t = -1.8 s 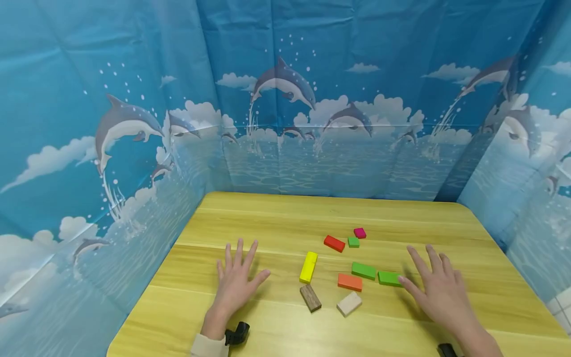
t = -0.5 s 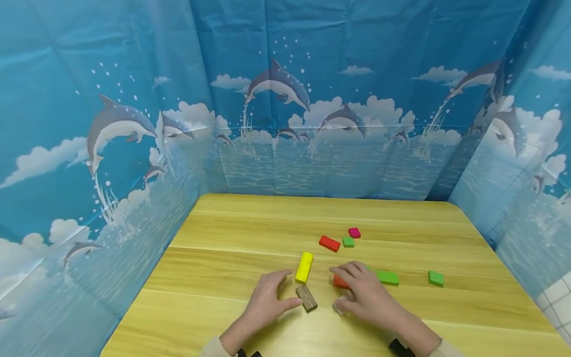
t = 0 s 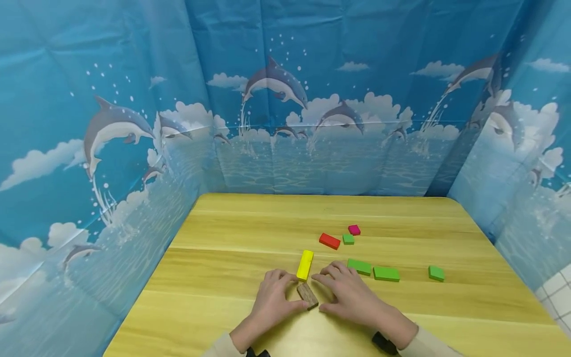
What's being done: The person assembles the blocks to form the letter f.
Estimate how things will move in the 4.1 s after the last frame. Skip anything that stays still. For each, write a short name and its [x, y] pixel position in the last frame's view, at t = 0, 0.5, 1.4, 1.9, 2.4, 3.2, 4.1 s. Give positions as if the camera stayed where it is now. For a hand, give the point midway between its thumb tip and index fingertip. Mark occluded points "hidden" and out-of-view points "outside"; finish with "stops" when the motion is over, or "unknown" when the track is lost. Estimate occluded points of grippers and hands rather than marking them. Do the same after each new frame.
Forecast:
dark brown wooden block: [307, 296] [308, 295] [312, 312] [313, 316] stops
left hand: [314, 293] [317, 296] [322, 314] [322, 319] [322, 318] [319, 300] [315, 291]
right hand: [324, 292] [321, 296] [324, 315] [324, 320] [326, 314] [324, 269] [311, 264]

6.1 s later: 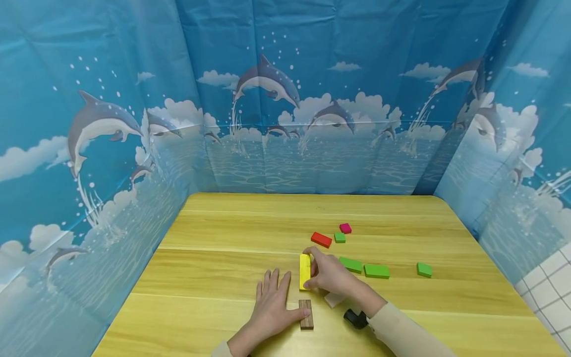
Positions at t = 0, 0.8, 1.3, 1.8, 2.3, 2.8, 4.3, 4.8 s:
right hand: [312, 270] [311, 280] [311, 282] [311, 282] [315, 276] [330, 285] [338, 296] [337, 285]

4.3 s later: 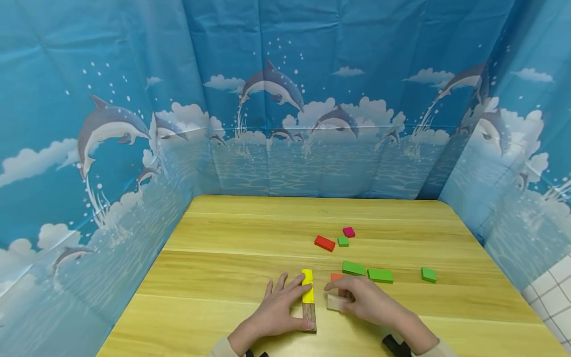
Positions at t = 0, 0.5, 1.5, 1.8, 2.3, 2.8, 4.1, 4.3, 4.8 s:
pale beige wooden block: [337, 302] [337, 293] [323, 265] [319, 261] [313, 255] [307, 258] stops
right hand: [341, 299] [340, 288] [331, 261] [327, 257] [321, 251] [315, 254] [313, 256] [314, 253] [325, 240]

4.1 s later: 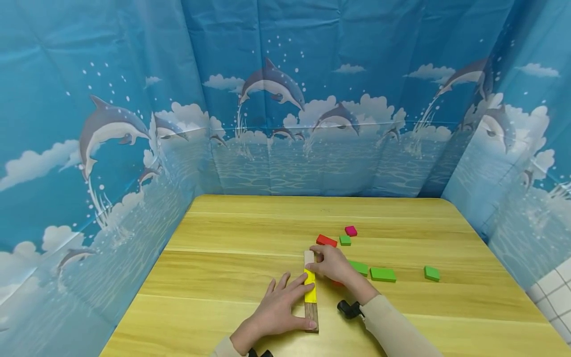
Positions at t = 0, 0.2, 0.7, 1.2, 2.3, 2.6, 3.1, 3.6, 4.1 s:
red rectangular block: [327, 241] [327, 241] [327, 241] [325, 242] [322, 243] [320, 241] [313, 235] [301, 235] [293, 240]
right hand: [316, 257] [317, 254] [329, 241] [338, 240] [336, 244] [335, 242] [325, 236] [315, 234] [306, 239]

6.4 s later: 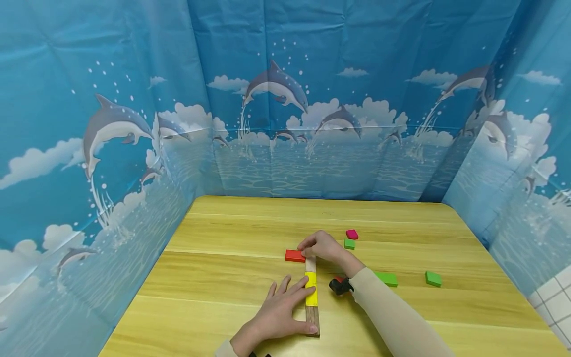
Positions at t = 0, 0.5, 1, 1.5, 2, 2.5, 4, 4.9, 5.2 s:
green rectangular block: [354, 271] [354, 271] [354, 271] [354, 271] [354, 271] [355, 270] hidden [324, 258] [325, 258]
right hand: [309, 251] [316, 241] [334, 245] [356, 258] [361, 269] [360, 269] unknown

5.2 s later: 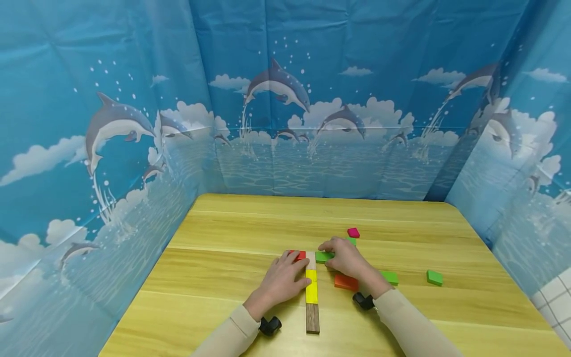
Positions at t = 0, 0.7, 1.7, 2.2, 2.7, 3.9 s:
orange rectangular block: [346, 282] [346, 282] [345, 283] [346, 283] [345, 284] [326, 256]
right hand: [331, 257] [345, 265] [350, 282] [347, 282] [349, 281] [332, 252]

